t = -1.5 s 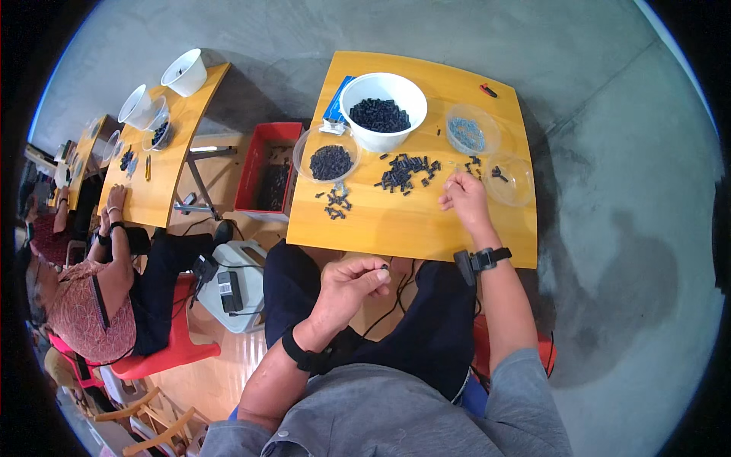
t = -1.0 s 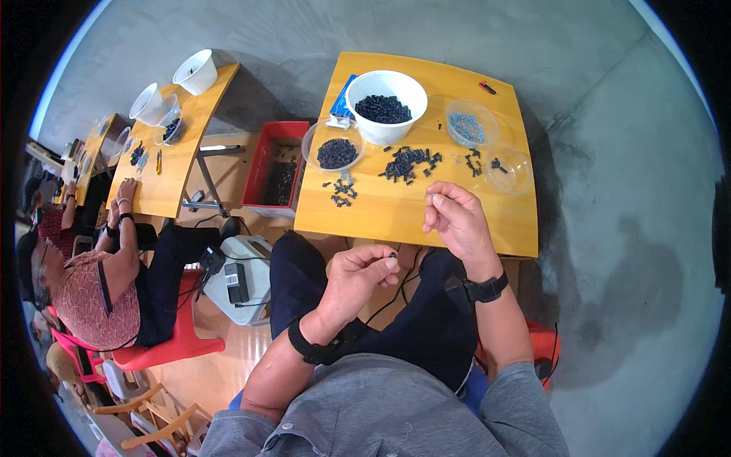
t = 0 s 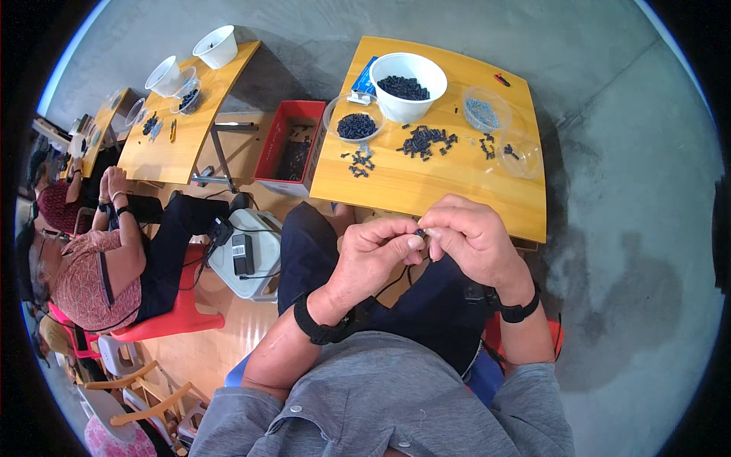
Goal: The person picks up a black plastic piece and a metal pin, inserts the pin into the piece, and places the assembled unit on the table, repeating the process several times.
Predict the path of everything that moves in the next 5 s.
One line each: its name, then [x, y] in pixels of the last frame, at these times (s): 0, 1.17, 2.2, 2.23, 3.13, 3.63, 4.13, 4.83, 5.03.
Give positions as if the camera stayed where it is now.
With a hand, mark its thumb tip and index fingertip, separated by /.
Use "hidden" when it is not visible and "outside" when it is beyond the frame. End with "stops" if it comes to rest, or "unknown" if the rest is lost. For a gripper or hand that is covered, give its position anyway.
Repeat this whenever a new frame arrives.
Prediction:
black plastic piece: [419, 234] [420, 237] [418, 221] [418, 221] [424, 227] [412, 224] [410, 214] stops
left hand: [418, 240]/[425, 232] [420, 242]/[423, 240] [417, 228]/[422, 224] [416, 228]/[422, 224] [421, 234]/[423, 233] [412, 229]/[415, 229] [409, 221]/[412, 218] stops
right hand: [438, 229]/[427, 228] [434, 238]/[426, 234] [430, 225]/[428, 218] [430, 225]/[428, 218] [435, 212]/[431, 215] [430, 163]/[428, 160] [431, 165]/[434, 166] [432, 164]/[434, 163] [437, 167]/[435, 163]

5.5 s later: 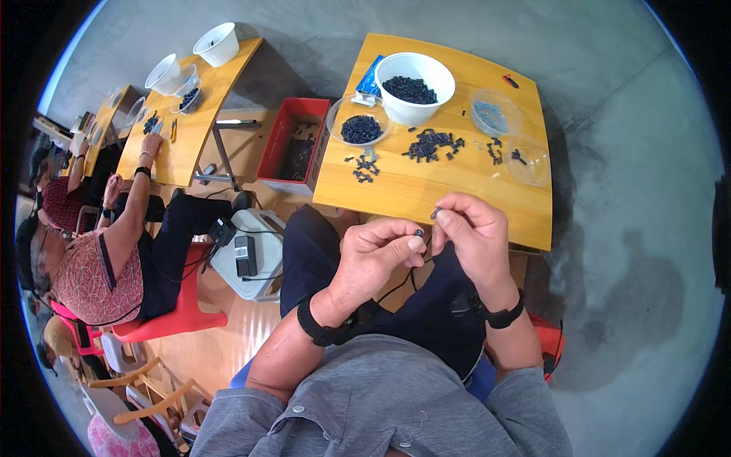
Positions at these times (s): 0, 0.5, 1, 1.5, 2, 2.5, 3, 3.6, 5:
black plastic piece: [419, 234] [421, 238] [421, 238] [420, 239] [430, 238] [434, 245] [432, 255] hidden hidden
small black plastic insert: [435, 214] [429, 231] [426, 232] [421, 237] hidden hidden hidden hidden hidden
left hand: [417, 240]/[422, 234] [418, 243]/[425, 241] [417, 245]/[424, 239] [418, 243]/[425, 240] [428, 244]/[435, 242] [429, 252]/[435, 246] [433, 262]/[443, 252] [425, 260]/[435, 253] [399, 239]/[400, 234]
right hand: [444, 212]/[438, 205] [438, 231]/[432, 224] [435, 234]/[429, 228] [429, 239]/[427, 229] [441, 241]/[436, 235] [453, 215]/[432, 269] [437, 232]/[418, 271] [420, 237]/[425, 267] [454, 166]/[450, 156]

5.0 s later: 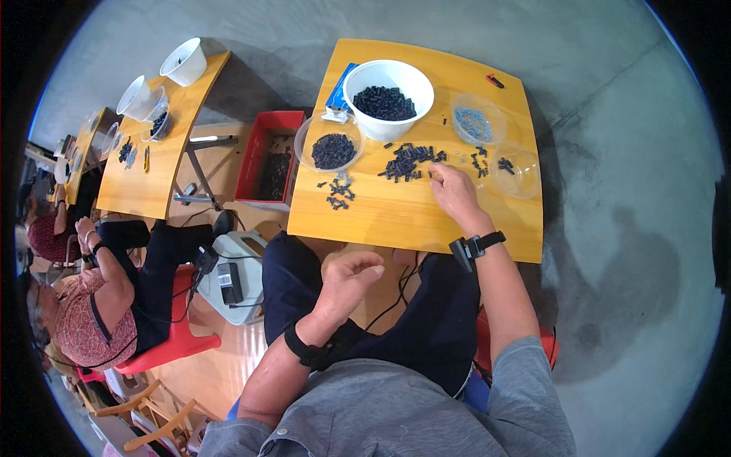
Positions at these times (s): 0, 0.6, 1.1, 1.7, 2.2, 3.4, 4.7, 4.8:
black plastic piece: hidden hidden [410, 176] [419, 181] [409, 225] [386, 291] [381, 291] [378, 287]
right hand: [436, 181]/[432, 170] [414, 183]/[415, 172] [407, 179]/[412, 177] [421, 187]/[422, 180] [413, 232]/[409, 224] [395, 297]/[393, 290] [465, 156]/[465, 158] [465, 152]/[465, 154]

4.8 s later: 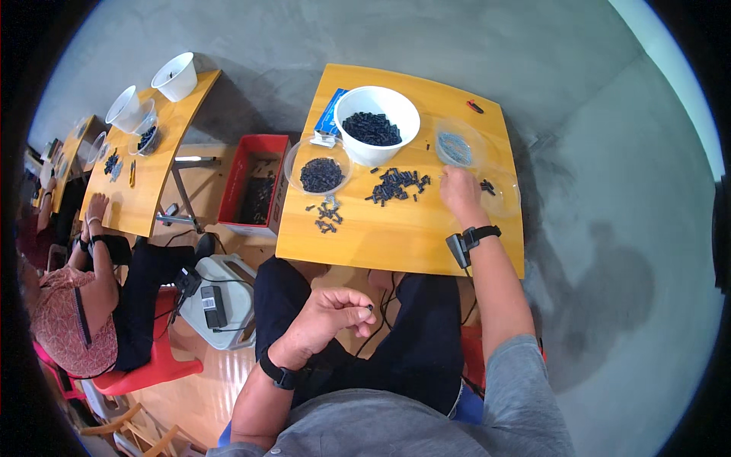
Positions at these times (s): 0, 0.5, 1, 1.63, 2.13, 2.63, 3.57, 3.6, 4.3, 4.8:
black plastic piece: [370, 307] [364, 296] [366, 298] [363, 282] [377, 293] [389, 313] stops
small metal pin: hidden hidden hidden hidden [391, 279] [392, 317] [387, 320] [387, 320] [391, 320] [388, 314]
left hand: [366, 311]/[372, 309] [361, 301]/[367, 298] [363, 301]/[368, 297] [361, 285]/[366, 284] [374, 300]/[380, 293] [388, 319]/[393, 312] [383, 323]/[390, 317] [383, 323]/[390, 317] [388, 324]/[396, 320] [387, 317]/[392, 315]
right hand: [447, 176]/[447, 178] [443, 176]/[444, 178] [446, 180]/[445, 176] [444, 179]/[442, 181] [402, 275]/[396, 277] [406, 312]/[396, 315] [399, 320]/[395, 321] [400, 320]/[396, 320] [398, 324]/[400, 322] [396, 317]/[395, 312]

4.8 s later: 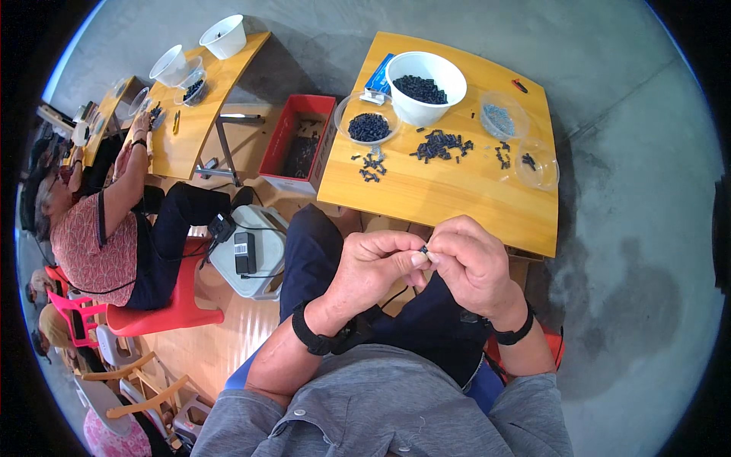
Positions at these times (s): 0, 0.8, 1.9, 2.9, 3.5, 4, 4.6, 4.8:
small black plastic insert: hidden hidden [467, 166] [428, 234] [425, 242] hidden hidden hidden
left hand: [423, 256]/[429, 256] [427, 255]/[430, 254] [417, 242]/[422, 238] [419, 249]/[427, 246] [421, 250]/[428, 250] [423, 254]/[431, 254] [429, 248]/[436, 242] [425, 248]/[431, 244]
right hand: [433, 255]/[433, 248] [461, 183]/[460, 181] [466, 170]/[466, 168] [435, 239]/[431, 231] [432, 242]/[431, 235] [433, 251]/[433, 242] [454, 234]/[439, 236] [458, 225]/[432, 252]

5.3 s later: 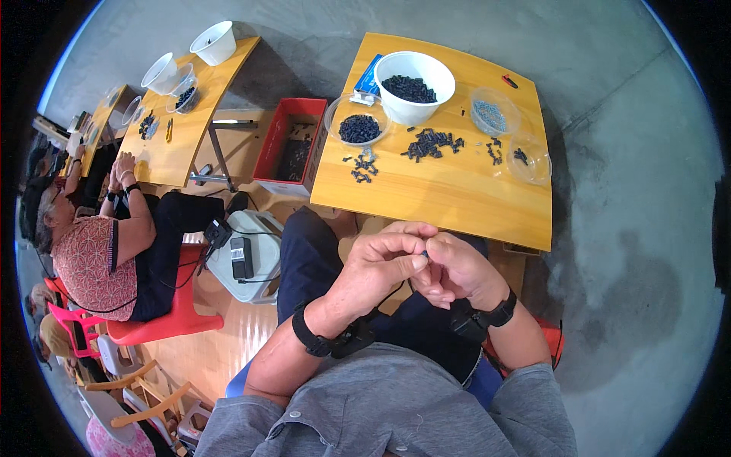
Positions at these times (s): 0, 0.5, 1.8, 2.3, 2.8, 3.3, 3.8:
black plastic piece: hidden hidden hidden [428, 152] [435, 162] [432, 185] [406, 233]
left hand: [423, 262]/[431, 256] [424, 272]/[433, 263] [406, 239]/[412, 222] [394, 236]/[399, 224] [393, 231]/[397, 224] [399, 230]/[403, 222] [402, 235]/[408, 237]
right hand: [435, 232]/[425, 279] [431, 249]/[429, 289] [525, 158]/[531, 168] [432, 158]/[429, 151] [437, 165]/[434, 162] [443, 184]/[436, 179] [413, 231]/[407, 231]

